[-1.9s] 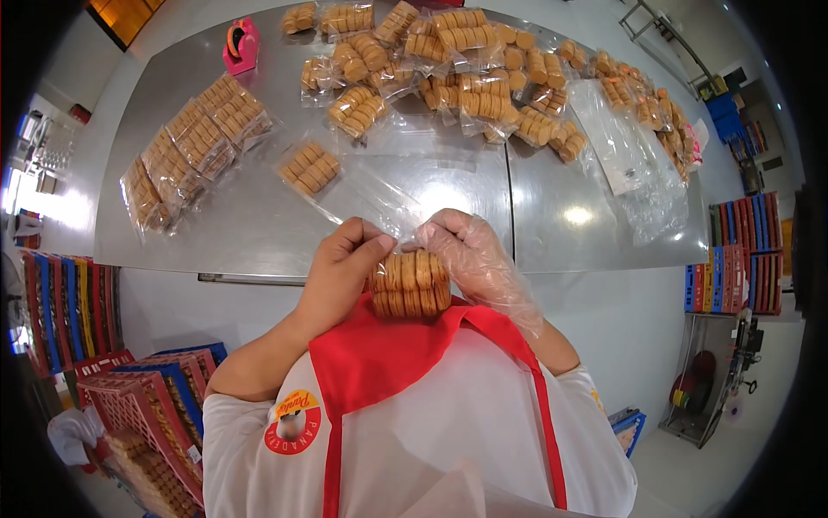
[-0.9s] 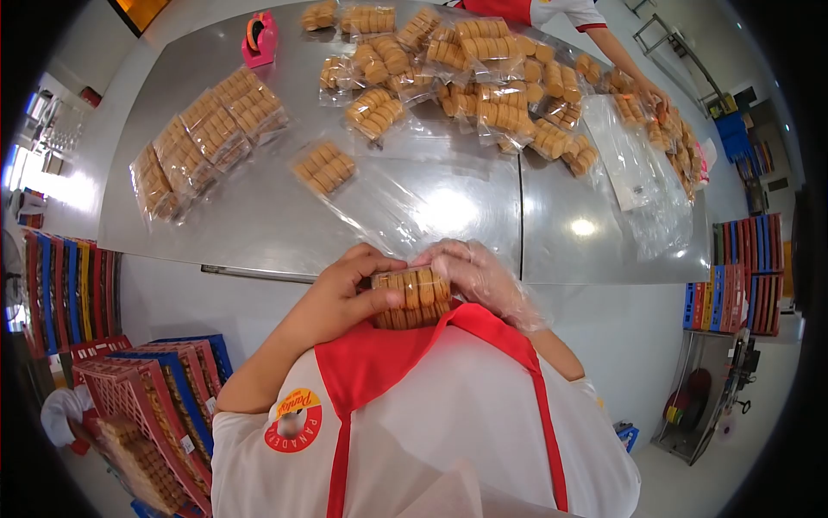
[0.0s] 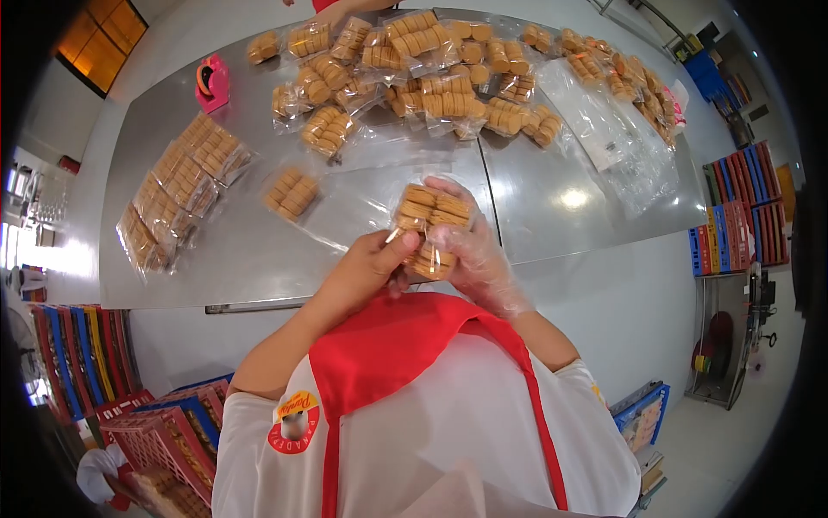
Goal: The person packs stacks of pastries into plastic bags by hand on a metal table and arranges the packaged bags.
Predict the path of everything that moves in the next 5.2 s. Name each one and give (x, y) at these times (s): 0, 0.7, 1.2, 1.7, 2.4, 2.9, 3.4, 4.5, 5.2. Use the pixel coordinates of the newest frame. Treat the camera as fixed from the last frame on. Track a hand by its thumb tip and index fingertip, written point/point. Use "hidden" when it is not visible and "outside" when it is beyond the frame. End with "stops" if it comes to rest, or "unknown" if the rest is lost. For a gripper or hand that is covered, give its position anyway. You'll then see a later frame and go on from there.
small clear pack of pastries: (431, 229) (456, 243) (415, 231) (361, 219) (350, 224) (301, 191) (303, 184) (292, 180) (287, 180)
long clear bag holding pastry packs: (318, 207) (316, 211) (313, 204) (345, 221) (338, 231) (311, 212) (313, 203) (298, 199) (297, 199)
left hand: (417, 242)/(416, 253) (371, 259)/(376, 232) (382, 236)/(394, 188) (421, 271)/(423, 233) (429, 290)/(431, 249) (417, 277)/(417, 249) (332, 240)/(331, 251) (346, 235)/(344, 251) (279, 193)/(259, 196)
right hand: (438, 233)/(431, 181) (467, 250)/(453, 216) (400, 259)/(413, 199) (391, 214)/(370, 214) (372, 230)/(367, 226) (314, 189)/(312, 192) (304, 218)/(305, 222) (289, 207)/(294, 209) (305, 199)/(312, 204)

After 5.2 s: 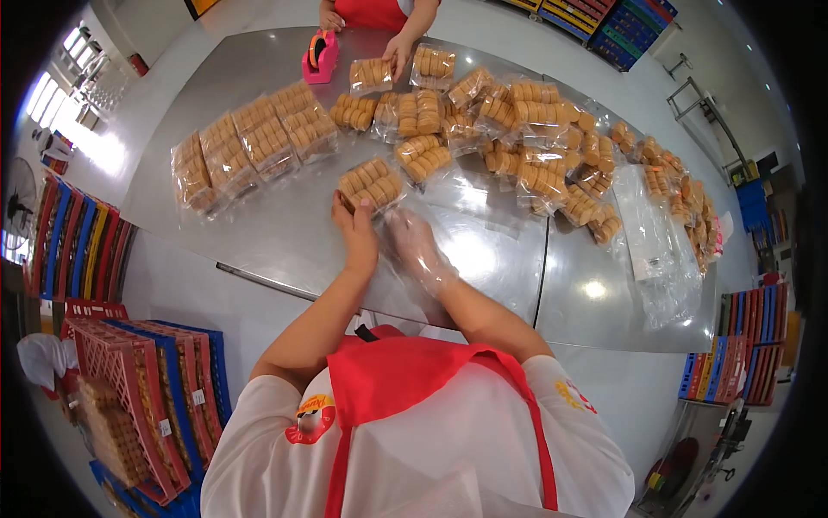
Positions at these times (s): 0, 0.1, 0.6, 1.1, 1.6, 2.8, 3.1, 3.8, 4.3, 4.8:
small clear pack of pastries: (422, 157) (422, 157) (423, 151) (502, 223) (456, 325) (443, 343) (445, 341) (444, 336) (446, 332) (441, 339)
long clear bag holding pastry packs: (384, 214) (382, 215) (404, 233) stops
left hand: (363, 198)/(337, 190) (353, 206)/(328, 194) (442, 188)/(443, 180) (481, 181)/(477, 176) (454, 273)/(446, 268) (445, 310)/(452, 304) (442, 307)/(449, 304) (441, 301)/(441, 295) (427, 310)/(438, 299) (418, 341)/(437, 324)
right hand: (388, 215)/(389, 222) (399, 262)/(405, 265) (528, 268)/(524, 277) (539, 265)/(529, 266) (491, 282)/(475, 286) (466, 314)/(467, 313) (466, 311)/(456, 315) (458, 307)/(456, 307) (461, 306)/(461, 307) (464, 340)/(448, 324)

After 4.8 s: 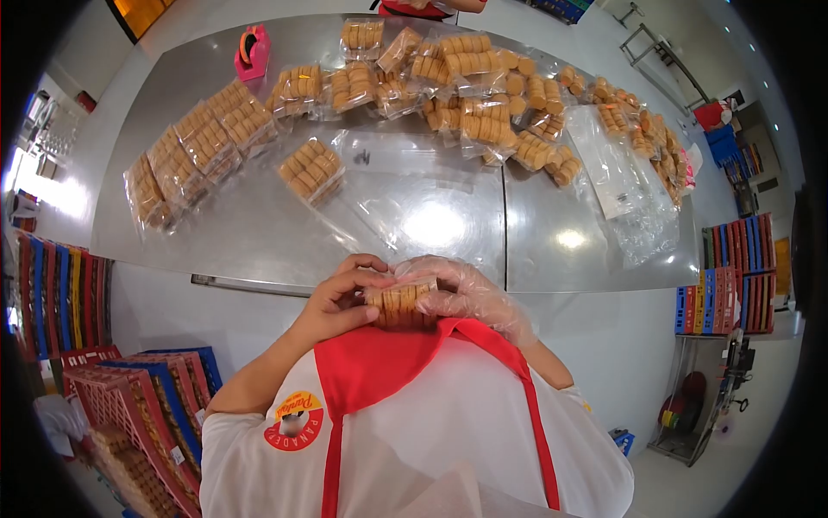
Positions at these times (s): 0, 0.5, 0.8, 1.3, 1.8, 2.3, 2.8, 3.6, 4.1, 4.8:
small clear pack of pastries: (312, 170) (312, 170) (312, 170) (312, 170) (312, 170) (312, 170) (312, 170) (324, 135) (305, 141) (305, 141)
small clear pack of pastries: (400, 303) (403, 303) (402, 296) (400, 270) (467, 276) (451, 219) (396, 219) (352, 165) (333, 195) (332, 182)
long clear bag holding pastry packs: (339, 198) (339, 198) (339, 198) (339, 198) (336, 197) (330, 175) (361, 210) (348, 170) (328, 186) (323, 172)
left hand: (375, 309)/(390, 286) (380, 292)/(391, 281) (379, 282)/(392, 276) (404, 230)/(407, 227) (394, 270)/(392, 259) (386, 215)/(410, 168) (433, 278)/(444, 228) (388, 247)/(383, 228) (375, 262)/(371, 247) (309, 185)/(290, 169)
right hand: (421, 299)/(402, 284) (426, 288)/(405, 282) (416, 305)/(404, 272) (389, 290)/(410, 206) (483, 278)/(466, 255) (443, 251)/(468, 188) (418, 227)/(401, 218) (341, 175)/(349, 149) (319, 223)/(302, 194) (313, 183)/(310, 177)

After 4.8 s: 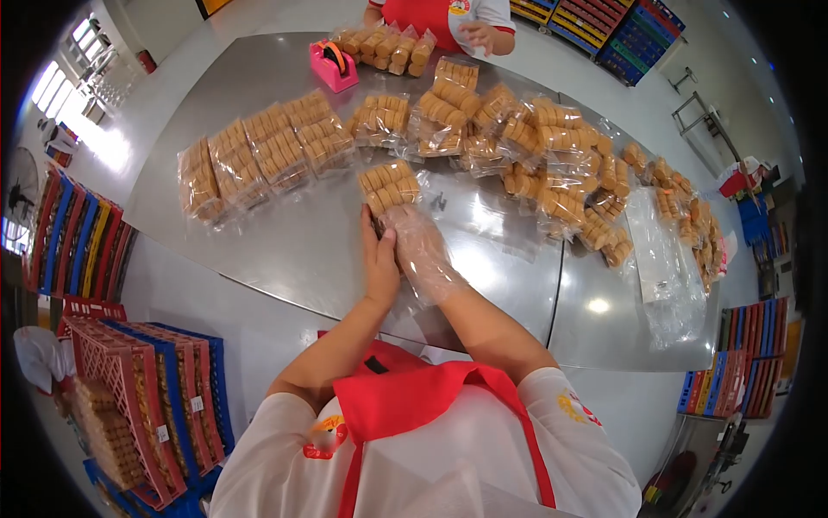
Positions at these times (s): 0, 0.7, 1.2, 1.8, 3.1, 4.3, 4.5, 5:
small clear pack of pastries: hidden hidden (529, 163) (608, 168) (481, 365) (470, 383) (470, 382) (477, 359)
left hand: (389, 230)/(367, 205) (384, 235)/(372, 214) (518, 232)/(530, 213) (598, 159)/(604, 153) (478, 329)/(470, 325) (442, 347)/(460, 349) (450, 357)/(455, 348) (450, 374)/(435, 342)
right hand: (392, 228)/(389, 221) (376, 220)/(378, 215) (534, 307)/(528, 302) (551, 306)/(548, 300) (498, 326)/(494, 328) (490, 345)/(477, 345) (492, 352)/(473, 351) (524, 364)/(478, 336)

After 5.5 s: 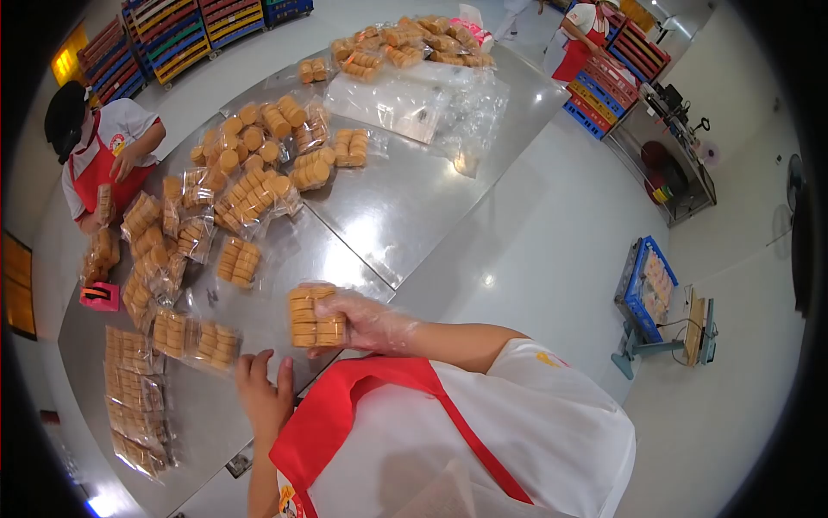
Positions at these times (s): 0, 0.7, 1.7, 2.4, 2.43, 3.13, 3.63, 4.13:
small clear pack of pastries: (317, 316) (257, 319) (219, 331) (219, 333) (221, 334) (222, 344) (211, 348) (217, 345)
left hand: (284, 364)/(273, 358) (220, 354)/(220, 339) (259, 343)/(246, 322) (268, 338)/(251, 315) (269, 339)/(252, 316) (272, 354)/(258, 329) (280, 360)/(268, 337) (213, 362)/(193, 362)
right hand: (318, 309)/(298, 293) (264, 333)/(240, 283) (250, 344)/(233, 330) (251, 362)/(235, 335) (252, 359)/(237, 335) (252, 336)/(242, 336) (250, 360)/(241, 358) (247, 371)/(245, 371)

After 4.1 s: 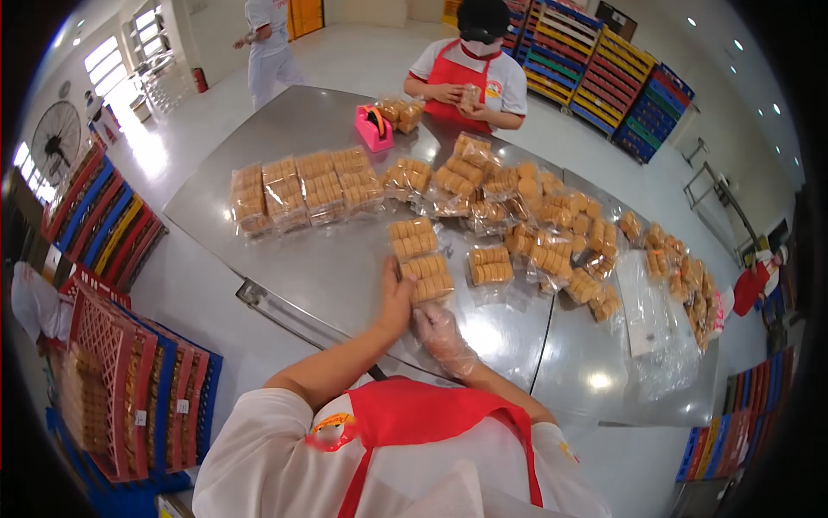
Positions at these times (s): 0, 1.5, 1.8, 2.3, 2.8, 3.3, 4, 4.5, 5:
long clear bag holding pastry packs: (422, 262) (443, 294) (437, 290) (432, 294) (336, 320) (190, 206) (234, 200) stops
empty clear plastic bag: hidden hidden hidden hidden (458, 254) (458, 254) (458, 254) (475, 274) (466, 252)
left hand: (409, 277)/(392, 254) (414, 245)/(424, 248) (403, 279)/(416, 272) (396, 263)/(421, 282) (299, 293)/(317, 280) (173, 207)/(179, 187) (227, 160)/(226, 147) (462, 275)/(464, 256) (461, 272)/(462, 269)
right hand: (419, 314)/(416, 311) (480, 329)/(480, 308) (467, 311)/(450, 292) (469, 301)/(450, 297) (421, 314)/(402, 298) (445, 297)/(434, 300) (481, 320)/(473, 321) (461, 327)/(468, 315) (488, 293)/(492, 285)

